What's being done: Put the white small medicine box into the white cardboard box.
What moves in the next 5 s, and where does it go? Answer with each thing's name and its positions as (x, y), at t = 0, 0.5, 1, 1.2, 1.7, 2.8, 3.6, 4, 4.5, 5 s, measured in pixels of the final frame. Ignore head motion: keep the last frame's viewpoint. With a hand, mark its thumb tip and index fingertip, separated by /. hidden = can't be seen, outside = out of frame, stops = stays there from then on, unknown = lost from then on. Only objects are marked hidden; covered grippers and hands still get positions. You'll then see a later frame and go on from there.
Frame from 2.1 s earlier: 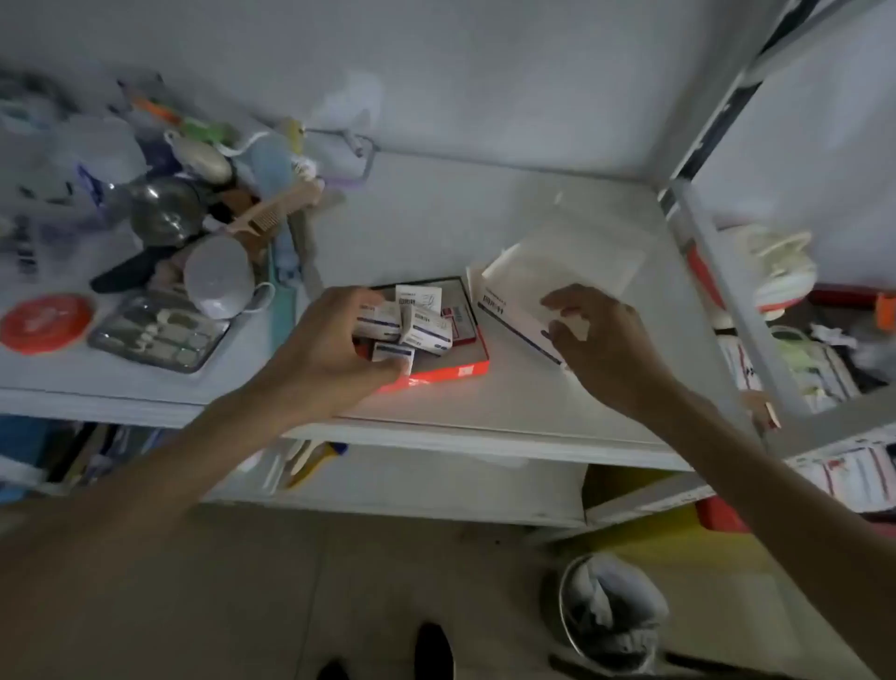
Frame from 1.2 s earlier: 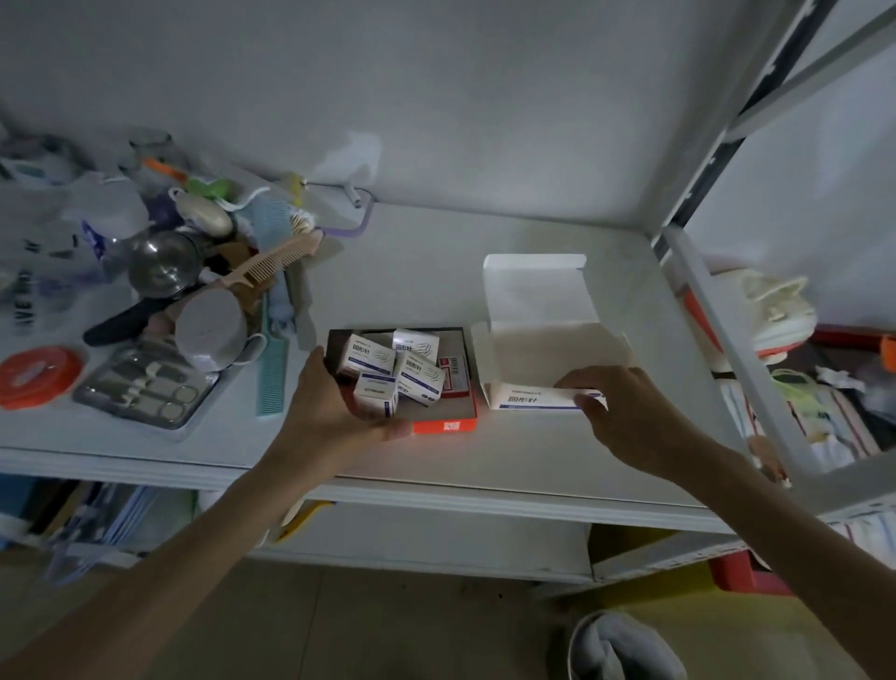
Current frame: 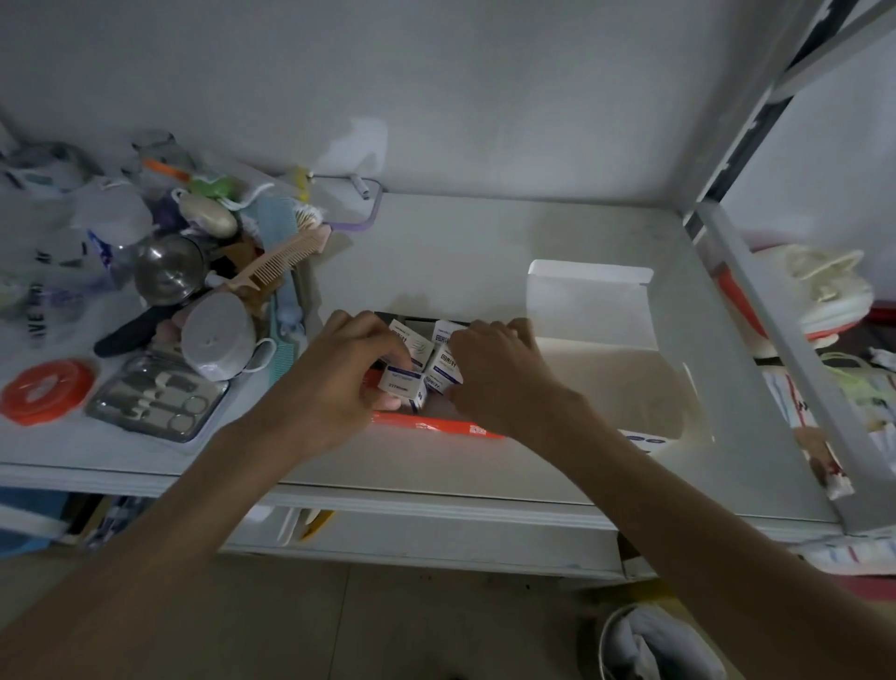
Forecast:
small white medicine box: (402, 386) (415, 346) (619, 350) (583, 363) (577, 382) (546, 408) stops
small white medicine box: (444, 367) (524, 301) (653, 383) (664, 380) (633, 392) (598, 415) stops
small white medicine box: (410, 341) (410, 341) (410, 341) (410, 341) (410, 341) hidden (430, 312) (589, 346) (568, 379) (545, 375)
small white medicine box: (449, 332) (449, 332) (449, 332) hidden hidden hidden (507, 302) (644, 355) (599, 382) (592, 380)
left hand: (397, 404)/(412, 362) (404, 346)/(416, 313) (624, 331)/(601, 313) (627, 356)/(630, 355) (577, 355)/(579, 376) (474, 344)/(500, 320) (424, 332)/(433, 293) (585, 360)/(598, 320) (570, 368)/(574, 358) (409, 330)/(434, 311)
right hand: (453, 382)/(459, 360) (515, 327)/(527, 297) (639, 410)/(635, 359) (656, 406)/(647, 352) (634, 413)/(609, 367) (571, 317)/(531, 318) (499, 328)/(504, 306) (630, 389)/(620, 341) (619, 388)/(591, 369) (613, 363)/(582, 360)

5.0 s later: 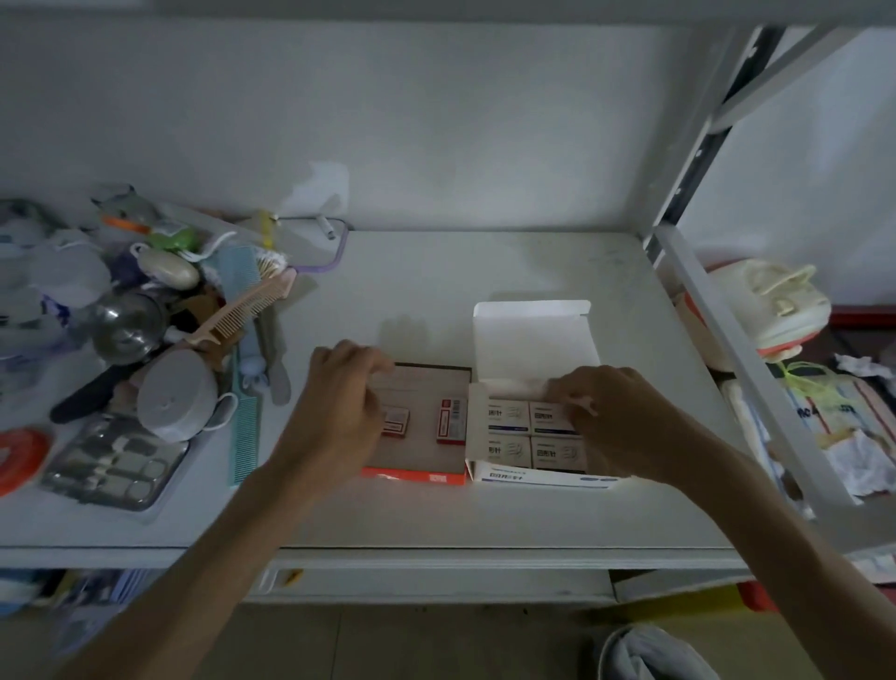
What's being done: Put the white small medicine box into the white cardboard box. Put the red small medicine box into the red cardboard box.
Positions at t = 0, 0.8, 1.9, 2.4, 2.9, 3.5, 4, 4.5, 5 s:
red cardboard box: (399, 423) (399, 423) (362, 466) (359, 471) stops
small red medicine box: (393, 422) (363, 450) (312, 479) (285, 505) (280, 502) (277, 516) (256, 526) (246, 527) (246, 527)
small red medicine box: (451, 421) (427, 429) (387, 438) (360, 457) (363, 461) (370, 455) (356, 483) (346, 497) (338, 510)
left hand: (367, 381)/(391, 360) (380, 455)/(365, 430) (355, 461)/(336, 448) (334, 489)/(324, 451) (355, 499)/(350, 453) (344, 505)/(348, 457) (348, 566)/(334, 482) stops
right hand: (570, 402)/(542, 400) (440, 427)/(427, 401) (381, 459)/(377, 432) (381, 428)/(365, 473) (380, 438)/(373, 433) (392, 461)/(389, 444) (386, 476)/(348, 465) (366, 496)/(349, 471) (355, 513)/(342, 478)

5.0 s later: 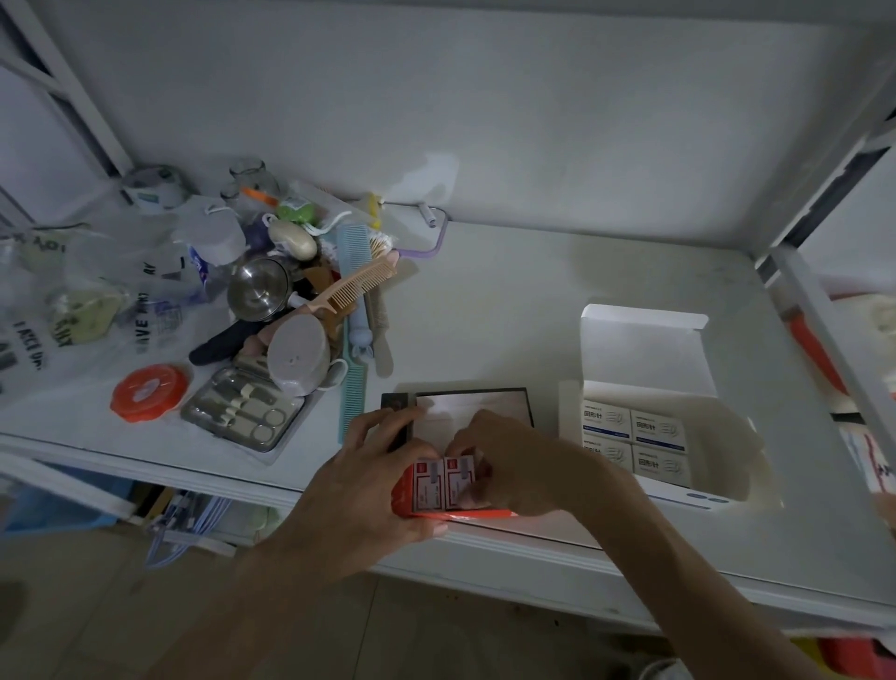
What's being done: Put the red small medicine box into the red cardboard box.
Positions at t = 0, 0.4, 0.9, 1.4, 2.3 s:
red cardboard box: (461, 454) (462, 453) (480, 439) (484, 421) (504, 410)
small red medicine box: (459, 481) (464, 483) (520, 446) stops
left hand: (452, 533)/(444, 461) (451, 535)/(446, 457) (461, 491)/(428, 395) (498, 472)/(430, 384) (500, 433)/(458, 375)
right hand: (460, 488)/(445, 454) (477, 467)/(448, 444) (773, 434)/(820, 413) (728, 492)/(720, 480) (732, 475)/(717, 488)

